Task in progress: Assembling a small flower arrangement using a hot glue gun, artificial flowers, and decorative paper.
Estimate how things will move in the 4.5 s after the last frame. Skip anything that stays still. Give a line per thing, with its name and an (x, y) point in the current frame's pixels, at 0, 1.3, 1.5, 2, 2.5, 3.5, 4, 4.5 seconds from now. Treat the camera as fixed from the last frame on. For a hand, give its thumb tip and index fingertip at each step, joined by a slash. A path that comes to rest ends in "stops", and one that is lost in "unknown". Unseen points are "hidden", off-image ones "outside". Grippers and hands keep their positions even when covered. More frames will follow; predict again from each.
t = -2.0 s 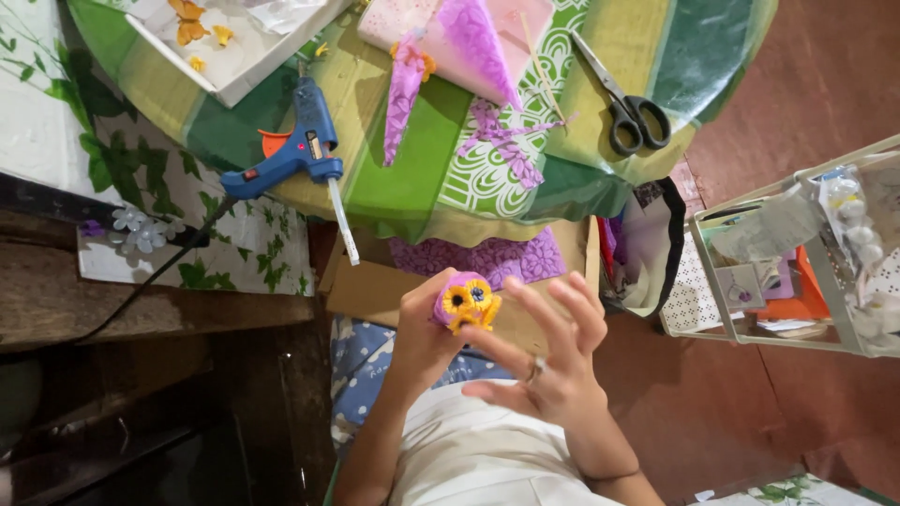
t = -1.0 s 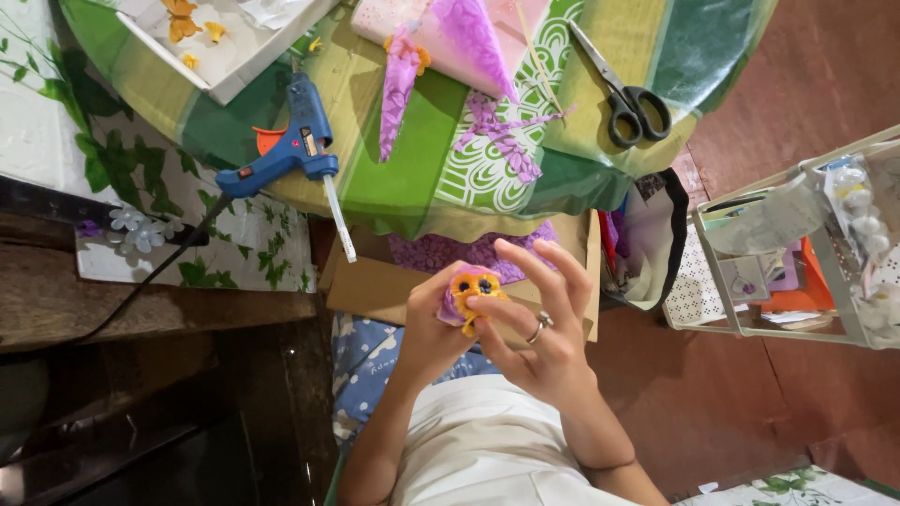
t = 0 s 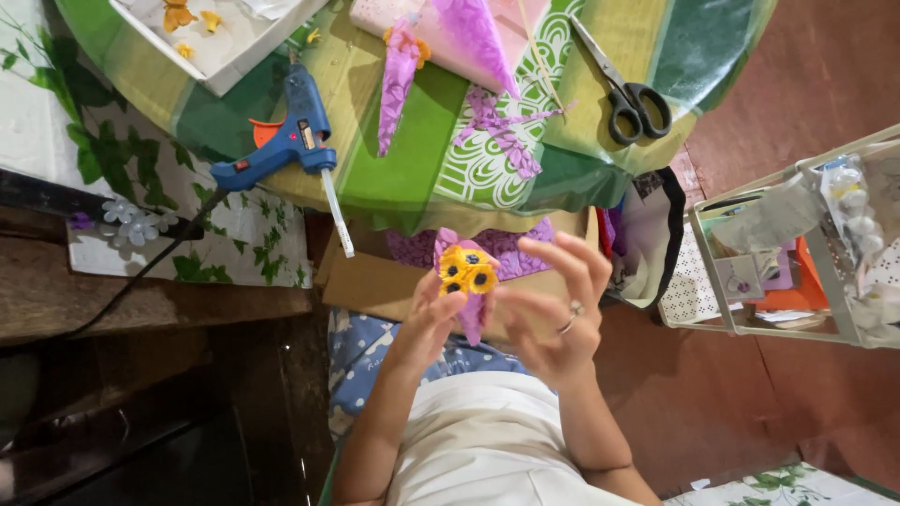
yellow flower bouquet in purple paper cone: (465, 278) (469, 279) (470, 279) (455, 280) (335, 278) (256, 280) (287, 269) (322, 272)
small yellow artificial flower: (210, 20) (210, 20) (210, 20) (210, 20) (210, 20) hidden hidden (319, 284)
left hand: (460, 297)/(480, 259) (452, 290)/(480, 273) (453, 289)/(480, 276) (446, 290)/(468, 280) (324, 297)/(347, 251) (234, 303)/(282, 256) (265, 286)/(316, 244) (303, 289)/(334, 253)
right hand: (499, 308)/(493, 286) (485, 294)/(487, 277) (497, 311)/(486, 291) (478, 294)/(446, 276) (295, 56)/(267, 32) (194, 16)/(169, 11) outside (340, 299)/(332, 289)

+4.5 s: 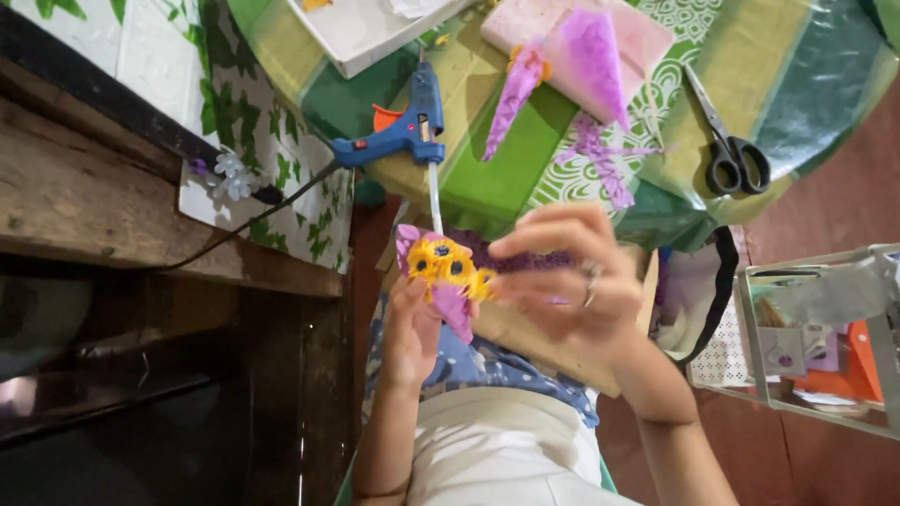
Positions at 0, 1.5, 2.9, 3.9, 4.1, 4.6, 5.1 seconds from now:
yellow flower bouquet in purple paper cone: (440, 273) (468, 309) (486, 299) (484, 295) (484, 296) (478, 274) (475, 268)
left hand: (423, 284)/(451, 257) (489, 348)/(489, 285) (500, 346)/(505, 287) (523, 323)/(509, 289) (524, 314)/(506, 289) (512, 302)/(500, 277) (502, 294)/(495, 269)
right hand: (491, 302)/(493, 292) (513, 334)/(481, 337) (508, 321)/(493, 313) (512, 320)/(484, 324) (510, 321)/(487, 316) (507, 318)/(504, 297) (495, 283)/(481, 275)

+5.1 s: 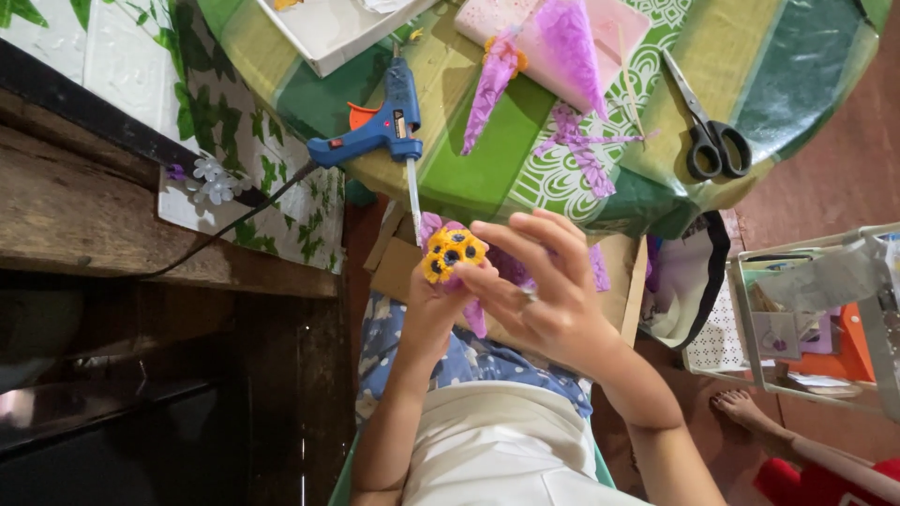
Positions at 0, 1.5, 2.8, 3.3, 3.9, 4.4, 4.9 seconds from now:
yellow flower bouquet in purple paper cone: (454, 259) (487, 333) (504, 343) (492, 342) (488, 337) (507, 338) (439, 314)
left hand: (485, 284)/(477, 259) (530, 344)/(509, 319) (538, 351)/(524, 328) (537, 355)/(524, 328) (542, 338)/(520, 328) (547, 337)/(528, 327) (503, 298)/(470, 304)
right hand: (473, 272)/(457, 265) (491, 391)/(489, 355) (502, 399)/(498, 359) (515, 394)/(512, 328) (519, 399)/(513, 347) (548, 391)/(547, 330) (612, 284)/(658, 262)

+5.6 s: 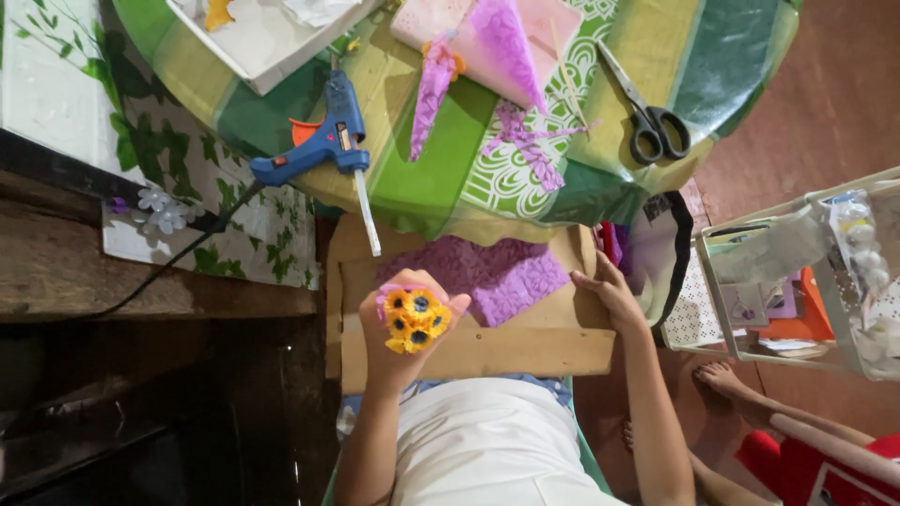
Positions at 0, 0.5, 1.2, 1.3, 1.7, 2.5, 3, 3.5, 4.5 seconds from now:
yellow flower bouquet in purple paper cone: (413, 318) (455, 330) (462, 327) (467, 337) (465, 335) (465, 308) (506, 346) stops
shallow brown cardboard box: (471, 298) (448, 296) (465, 295) stops
left hand: (474, 300)/(446, 310) (516, 319)/(491, 325) (520, 356)/(495, 314) (520, 362)/(497, 317) (517, 364)/(489, 307) (506, 350)/(498, 286) (508, 382)/(522, 317) (508, 388)/(521, 314) (500, 382)/(524, 309)
right hand: (577, 277)/(595, 253) (568, 262)/(587, 235) (519, 392)/(522, 352) (511, 388)/(514, 352) (502, 362)/(510, 355) (576, 341)/(584, 331) (541, 416)/(552, 377) (520, 453)/(538, 418) (532, 414)/(523, 383)

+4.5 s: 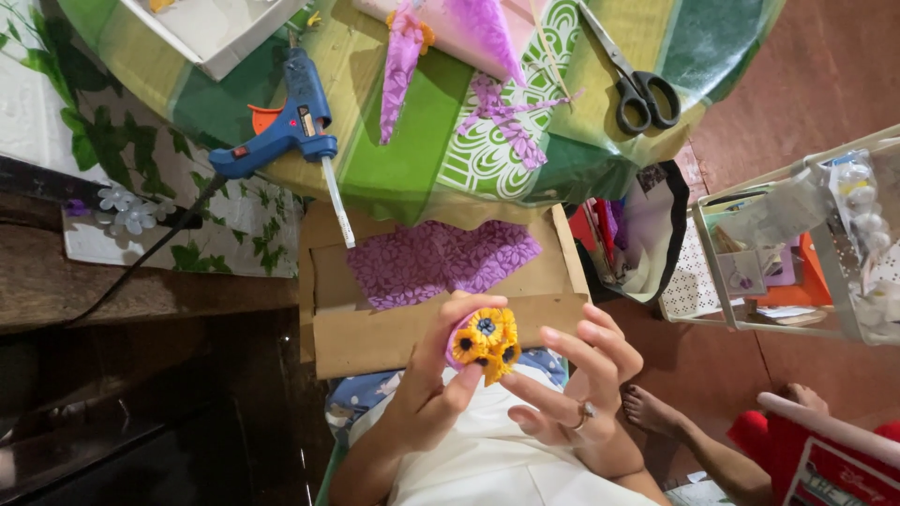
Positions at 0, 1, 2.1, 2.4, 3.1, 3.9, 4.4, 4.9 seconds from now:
yellow flower bouquet in purple paper cone: (484, 342) (484, 378) (432, 302) (419, 277) (432, 256) (469, 291) (469, 293) (469, 311)
left hand: (477, 380)/(499, 302) (491, 413)/(513, 347) (446, 361)/(461, 270) (451, 312)/(451, 267) (451, 289)/(434, 240) (483, 327)/(470, 267) (482, 333)/(467, 279) (479, 351)/(459, 278)
right hand: (513, 411)/(504, 379) (513, 438)/(507, 402) (530, 339)/(510, 313) (473, 341)/(469, 317) (472, 320)/(486, 269) (473, 317)/(474, 281) (470, 318)/(476, 290) (511, 352)/(521, 323)

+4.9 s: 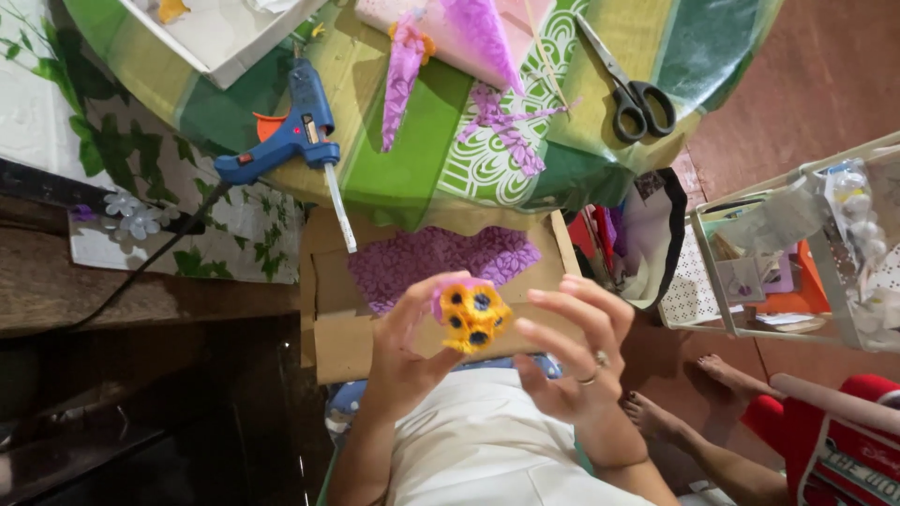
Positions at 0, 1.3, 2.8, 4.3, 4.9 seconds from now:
yellow flower bouquet in purple paper cone: (470, 313) (506, 342) (495, 332) (491, 335) (497, 343)
left hand: (480, 353)/(460, 281) (500, 376)/(497, 307) (485, 357)/(471, 323) (471, 350)/(470, 339) (477, 352)/(476, 339)
right hand: (511, 354)/(521, 324) (491, 366)/(502, 312) (493, 341)/(513, 305) (472, 338)/(493, 299) (476, 350)/(491, 315)

